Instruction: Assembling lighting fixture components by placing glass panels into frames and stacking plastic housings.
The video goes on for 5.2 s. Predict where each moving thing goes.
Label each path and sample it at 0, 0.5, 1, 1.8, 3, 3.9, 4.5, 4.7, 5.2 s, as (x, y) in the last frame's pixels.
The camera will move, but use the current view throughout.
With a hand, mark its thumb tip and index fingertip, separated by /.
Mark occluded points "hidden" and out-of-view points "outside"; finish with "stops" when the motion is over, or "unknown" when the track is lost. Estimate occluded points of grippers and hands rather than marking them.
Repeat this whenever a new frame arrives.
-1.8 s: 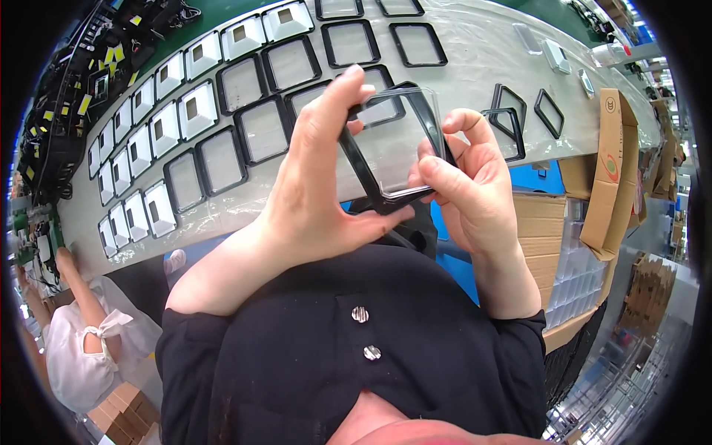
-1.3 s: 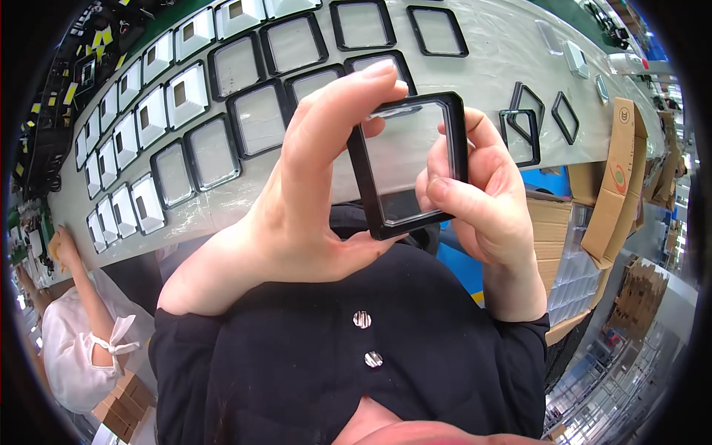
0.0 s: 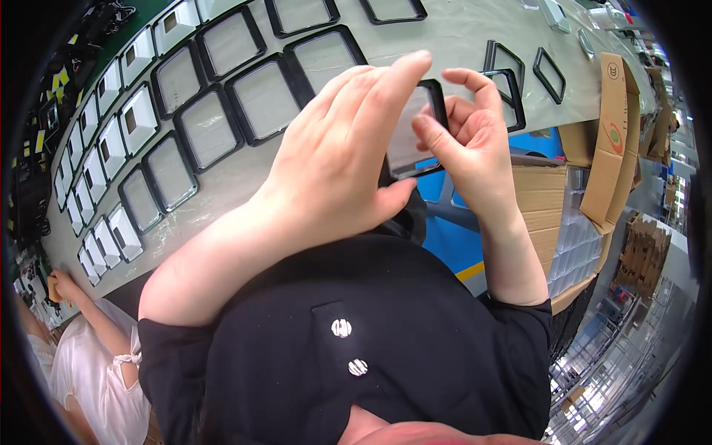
black rectangular frame: (409, 131) (426, 73) (395, 55) stops
clear glass panel: (409, 131) (426, 73) (395, 55) stops
black rectangular frame: (548, 75) (548, 75) (549, 74) (336, 52) (275, 123) (354, 147) (369, 146) (370, 146) (390, 169)
clear glass panel: hidden hidden hidden outside (273, 119) (349, 148) (370, 145) (371, 148) (392, 174)
left hand: (395, 168)/(427, 52) (418, 97)/(432, 21) (382, 93)/(388, 42) (344, 120)/outside (352, 188)/(191, 23) (372, 178)/(337, 72) (353, 187)/(367, 133) (359, 179)/(367, 127) (363, 193)/(364, 104)
right hand: (416, 118)/(444, 72) (413, 124)/(423, 89) (543, 82)/(553, 68) outside (320, 96)/(324, 30) (384, 169)/(391, 104) (377, 186)/(379, 152) (380, 176)/(376, 142) (419, 138)/(420, 105)

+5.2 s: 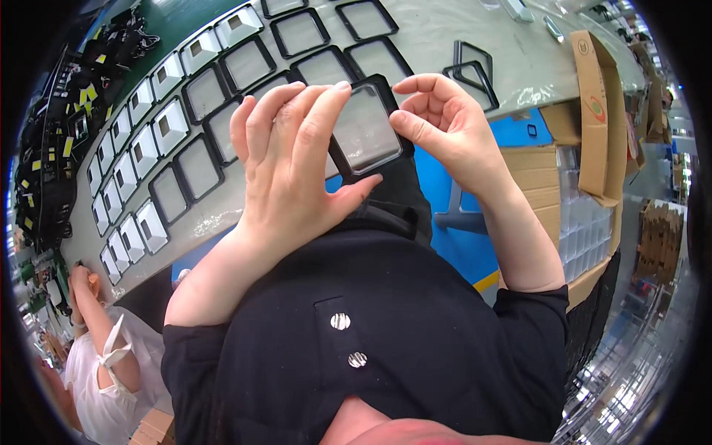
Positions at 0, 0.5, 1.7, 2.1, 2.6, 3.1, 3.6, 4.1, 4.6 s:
black rectangular frame: (366, 127) (404, 1) outside stops
clear glass panel: (366, 127) (404, 1) outside stops
black rectangular frame: (472, 86) (472, 86) (472, 86) (464, 91) (360, 108) (329, 114) (340, 129) (343, 137) (348, 144)
clear glass panel: hidden hidden outside (493, 8) (372, 112) (328, 146) (344, 137) (346, 140) (350, 146)
left hand: (358, 172)/(343, 86) (309, 133)/(234, 52) (456, 128)/(463, 63) (458, 116)/(465, 53) (362, 151)/(339, 37) (346, 172)/(277, 49) (347, 189)/(289, 63) (355, 186)/(314, 80) (348, 182)/(335, 99)
right hand: (394, 116)/(395, 96) outside outside/(482, 2) (504, 17)/(502, 14) (399, 110)/(398, 73) (346, 125)/(342, 80) (353, 123)/(351, 86) (356, 138)/(364, 93) (360, 177)/(355, 146)

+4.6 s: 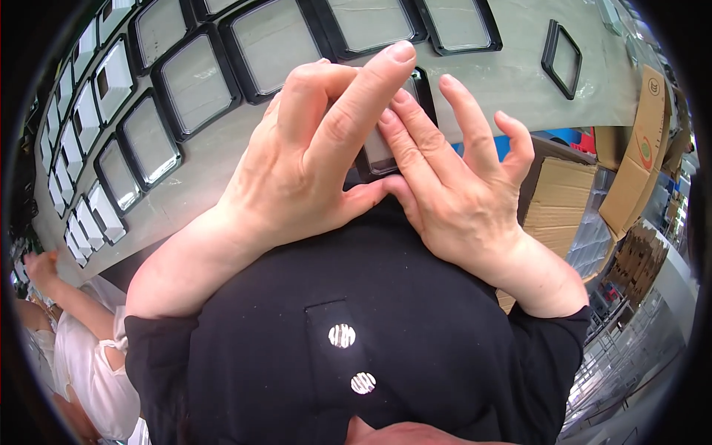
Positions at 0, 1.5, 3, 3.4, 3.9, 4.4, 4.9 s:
black rectangular frame: (392, 125) (430, 121) outside stops
clear glass panel: (392, 125) (430, 121) outside stops
black rectangular frame: (562, 59) (562, 59) (562, 59) (562, 59) (548, 70) (517, 192) (423, 269)
clear glass panel: hidden hidden (564, 57) (605, 102) (599, 159) (497, 140) (428, 251)
left hand: (372, 166)/(395, 52) (337, 204)/(297, 105) (202, 154)/(204, 137) (503, 124)/(559, 88) (548, 97)/(564, 58) (469, 255)/(621, 92) unknown
right hand: (394, 170)/(393, 119) (487, 162)/(487, 143) (578, 51)/(576, 40) (611, 100)/(604, 80) (612, 162)/(607, 148) (553, 145)/(572, 69) (508, 302)/(480, 22)

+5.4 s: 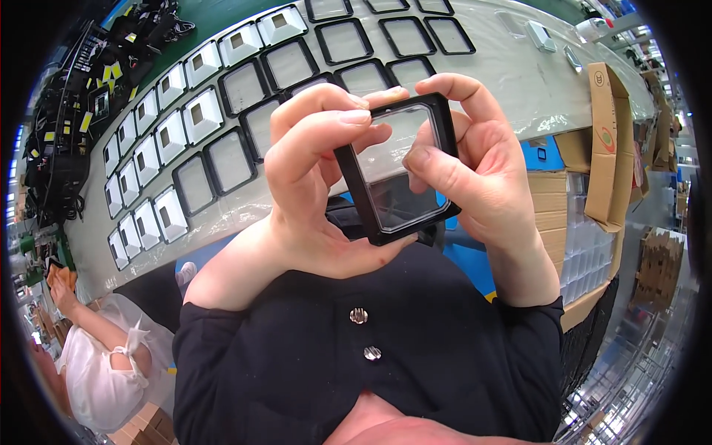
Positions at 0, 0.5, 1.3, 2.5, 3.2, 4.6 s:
black rectangular frame: (400, 168) (449, 148) (468, 136) (470, 85) stops
clear glass panel: (402, 168) (451, 148) (469, 135) (470, 85) stops
stack of white plastic housings: (541, 36) (541, 36) (541, 36) (541, 36) (542, 34) (546, 54)
white plastic housing: (573, 59) (573, 59) (573, 59) (565, 44) hidden hidden
left hand: (413, 223)/(365, 110) (429, 180)/(446, 106) (415, 188)/(435, 131) (270, 190)/(265, 175) (270, 186)/(272, 170) (279, 185)/(286, 177)
right hand: (416, 152)/(415, 82) (454, 139)/(473, 105) (481, 165)/(469, 142) (574, 49)/(570, 46) (529, 46)/(549, 36) (533, 56)/(556, 54)

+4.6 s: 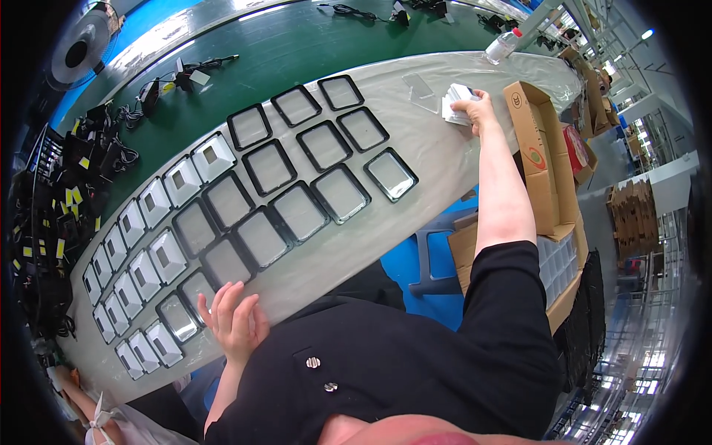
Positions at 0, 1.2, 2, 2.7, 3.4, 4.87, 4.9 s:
stack of white plastic housings: (459, 105) (225, 428) (166, 415) (145, 419) (127, 385) (153, 378) (153, 379)
white plastic housing: hidden hidden (191, 368) (167, 379) (147, 360) (182, 312) (183, 313)
left hand: (249, 307)/(253, 301) (272, 406)/(191, 283) (201, 394)/(162, 322) (179, 402)/(139, 339) (136, 378)/(125, 321) (141, 391)/(142, 340) (142, 391)/(143, 340)
right hand: (450, 105)/(471, 92) (261, 362)/(215, 325) (218, 405)/(170, 341) (192, 408)/(148, 359) (186, 375)/(142, 359) (197, 320)/(189, 314) (197, 320)/(189, 314)

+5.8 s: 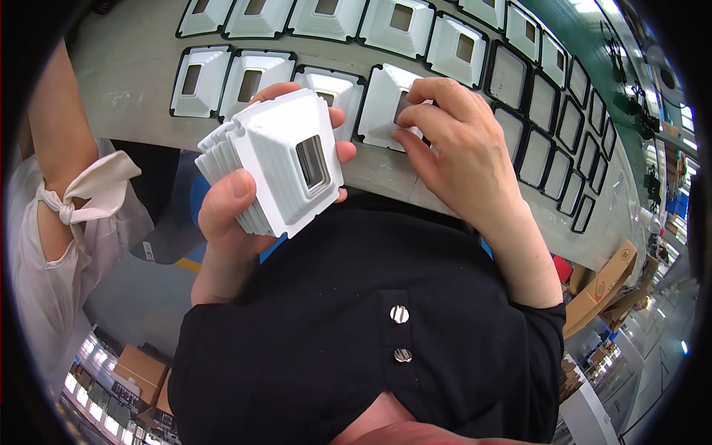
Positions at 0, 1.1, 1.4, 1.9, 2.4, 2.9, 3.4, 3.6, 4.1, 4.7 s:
stack of white plastic housings: (274, 162) (388, 240) (276, 191) (269, 171) (260, 172) (316, 180) (338, 190) (350, 189) (365, 193) (336, 171)
white plastic housing: (395, 107) (468, 122) (408, 112) (397, 109) stops
white plastic housing: hidden hidden hidden hidden hidden hidden (367, 195) (382, 188) (495, 187) (463, 132)
left hand: (247, 173)/(302, 83) (374, 286)/(419, 164) (280, 236)/(298, 102) (258, 205)/(291, 98) (251, 202)/(289, 97) (289, 178)/(351, 109) (311, 154)/(385, 140) (332, 153)/(394, 142) (356, 174)/(397, 139) (317, 145)/(371, 118)
right hand: (406, 134)/(409, 122) (506, 131)/(480, 122) (423, 138)/(429, 129) (411, 139)/(415, 128) (406, 136)/(410, 121) (358, 250)/(334, 87) (397, 234)/(342, 147) (411, 234)/(360, 165) (520, 199)/(532, 184) (487, 143)/(492, 136)

